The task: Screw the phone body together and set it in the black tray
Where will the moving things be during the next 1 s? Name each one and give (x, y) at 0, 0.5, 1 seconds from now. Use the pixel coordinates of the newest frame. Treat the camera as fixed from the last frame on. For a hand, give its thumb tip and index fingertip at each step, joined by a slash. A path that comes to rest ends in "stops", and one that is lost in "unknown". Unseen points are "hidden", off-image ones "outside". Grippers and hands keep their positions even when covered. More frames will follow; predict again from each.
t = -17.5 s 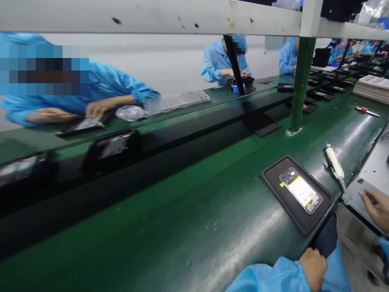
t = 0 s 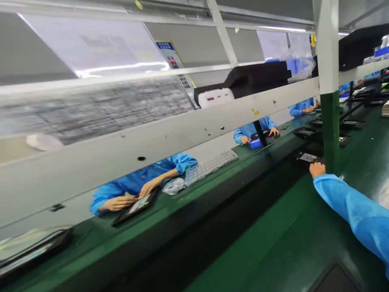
phone body with white battery label: (308, 157) (294, 178) (355, 232)
black tray: (310, 160) (301, 182) (374, 246)
right hand: (301, 175)/(302, 170) (298, 205)/(290, 189) outside

